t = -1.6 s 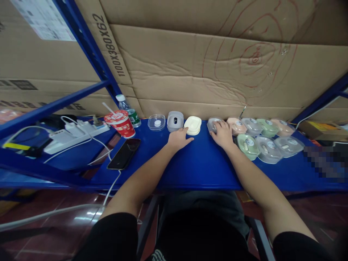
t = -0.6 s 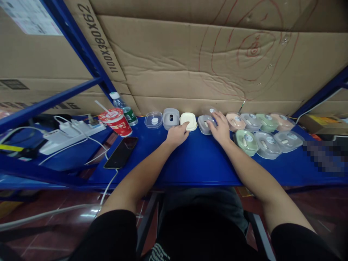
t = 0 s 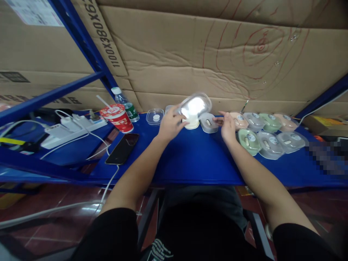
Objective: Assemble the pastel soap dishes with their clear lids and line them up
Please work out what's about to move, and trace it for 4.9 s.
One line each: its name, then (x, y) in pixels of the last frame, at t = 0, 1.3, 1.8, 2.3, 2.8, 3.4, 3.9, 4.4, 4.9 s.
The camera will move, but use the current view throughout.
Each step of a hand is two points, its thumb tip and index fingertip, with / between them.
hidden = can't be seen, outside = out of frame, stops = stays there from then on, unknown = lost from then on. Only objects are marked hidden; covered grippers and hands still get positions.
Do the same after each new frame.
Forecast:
clear soap dish lid: (195, 106) (154, 115) stops
gray soap dish body: (209, 123) (210, 113) (211, 125) (172, 110) (174, 113) stops
cream soap dish tray: hidden (207, 125) (208, 124) (208, 124) (209, 120) (193, 114) (193, 117) stops
left hand: (186, 122)/(184, 119) (175, 117)/(170, 107) (201, 141)/(201, 130) (175, 116)/(167, 112) (180, 120)/(171, 110) (193, 126)/(193, 118) (190, 127)/(189, 116) (190, 128)/(186, 118) (192, 131)/(189, 118)
right hand: (224, 112)/(216, 112) (212, 120)/(212, 117) (232, 113)/(220, 116) (205, 133)/(209, 123) (210, 126)/(210, 125) (195, 129)/(195, 119) (194, 133)/(199, 118) (193, 134)/(196, 117) (211, 125)/(221, 114)

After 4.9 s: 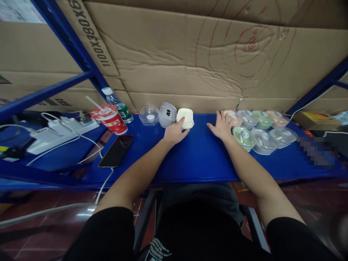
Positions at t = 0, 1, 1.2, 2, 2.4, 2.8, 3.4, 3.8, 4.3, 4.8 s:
clear soap dish lid: (233, 117) (212, 117) (211, 116) (194, 110) (144, 101) (150, 113) stops
pink soap dish body: (233, 120) (211, 119) (211, 119) (207, 124) (207, 122) (206, 122) (203, 112) (194, 114) (209, 107) (204, 110)
left hand: (188, 130)/(184, 117) (189, 131)/(187, 120) (190, 134)/(190, 122) (184, 123)/(181, 120) (151, 110)/(147, 110) (157, 115)/(154, 114) (171, 115)/(170, 113) (197, 131)/(193, 133) (180, 120)/(178, 120) (170, 119)/(172, 116)
right hand: (206, 124)/(215, 112) (202, 125)/(208, 114) (205, 125)/(207, 118) (216, 111)/(212, 109) (203, 127)/(207, 120) (203, 130)/(205, 121) (203, 120)/(204, 115) (195, 129)/(194, 118) (217, 114)/(210, 117) (211, 117)/(207, 115)

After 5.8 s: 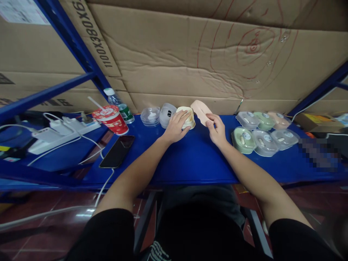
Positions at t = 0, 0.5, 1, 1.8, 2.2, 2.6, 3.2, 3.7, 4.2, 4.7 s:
pink soap dish body: (202, 112) (192, 100) (165, 106) (173, 108) stops
clear soap dish lid: (245, 137) (245, 137) (245, 137) (245, 137) (240, 142) (211, 128) (206, 121) (205, 113) (146, 108) (150, 113)
green soap dish body: (244, 141) (244, 141) (244, 141) (244, 141) (239, 145) (211, 131) (203, 135) stops
left hand: (192, 128)/(192, 116) (186, 122)/(186, 118) (169, 120)/(168, 117) (178, 120)/(171, 107) (179, 121)/(171, 109) (180, 121)/(172, 108) (191, 130)/(191, 118) (190, 128)/(187, 125) (153, 113)/(148, 109) (154, 112)/(143, 106)
right hand: (208, 122)/(204, 117) (194, 138)/(192, 118) (195, 134)/(194, 123) (201, 129)/(203, 119) (220, 129)/(227, 117) (206, 136)/(207, 119) (207, 127)/(205, 120) (229, 108)/(213, 111) (209, 121)/(209, 118) (201, 143)/(200, 127)

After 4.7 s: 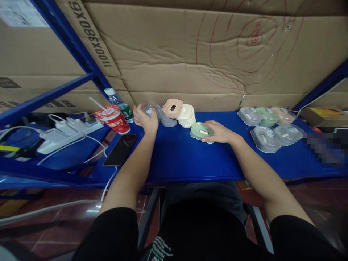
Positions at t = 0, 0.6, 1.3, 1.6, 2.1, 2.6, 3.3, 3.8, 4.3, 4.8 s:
green soap dish body: (202, 132) (199, 130) (197, 119) (203, 118) (173, 105) (173, 105) (170, 102) stops
cream soap dish tray: hidden hidden (201, 138) (201, 138) (201, 138) (202, 134) (202, 110) (186, 110) stops
left hand: (154, 111)/(143, 104) (197, 141)/(194, 116) (187, 122)/(184, 117) (195, 135)/(192, 121) (176, 116)/(164, 104) (176, 116)/(165, 105) (174, 115)/(165, 108) (177, 115)/(165, 105) (177, 116)/(165, 104) (186, 120)/(178, 107)
right hand: (202, 141)/(200, 124) (201, 142)/(196, 123) (213, 120)/(208, 116) (216, 109)/(213, 114) (205, 138)/(204, 136) (208, 145)/(208, 136) (205, 123)/(206, 121) (189, 117)/(186, 115) (194, 119)/(194, 109) (233, 115)/(244, 108)

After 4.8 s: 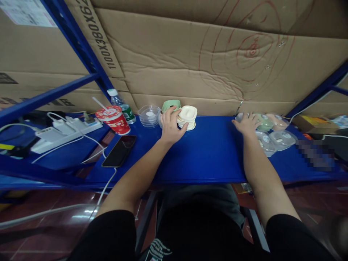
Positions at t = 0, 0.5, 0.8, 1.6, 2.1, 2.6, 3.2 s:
clear soap dish lid: (243, 117) (215, 122) (216, 115) (173, 96) (150, 110) (150, 112) (151, 112)
gray soap dish body: (242, 120) (215, 125) (212, 128) (212, 128) (212, 128) (211, 128) (209, 120)
left hand: (187, 123)/(180, 110) (187, 123)/(180, 111) (189, 126)/(187, 115) (173, 114)/(164, 110) (155, 113)/(147, 107) (154, 113)/(148, 108) (185, 123)/(181, 113)
right hand: (232, 120)/(241, 114) (212, 128)/(217, 118) (211, 122)/(213, 114) (231, 102)/(217, 111) (214, 116)/(214, 118) (210, 126)/(213, 118) (209, 127)/(214, 112)

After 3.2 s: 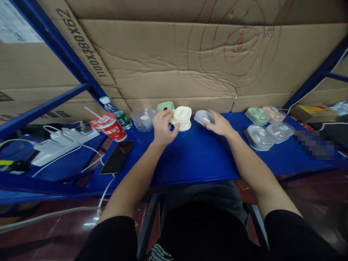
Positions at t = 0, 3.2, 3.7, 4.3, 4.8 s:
gray soap dish body: (204, 118) (196, 111) (199, 109) (175, 94) (165, 107)
left hand: (179, 124)/(174, 115) (188, 126)/(188, 118) (189, 127)/(188, 119) (171, 119)/(173, 116) (163, 115)/(159, 108)
right hand: (204, 125)/(208, 110) (199, 115)/(194, 108) (202, 115)/(199, 105) (195, 128)/(202, 104) (188, 133)/(191, 111)

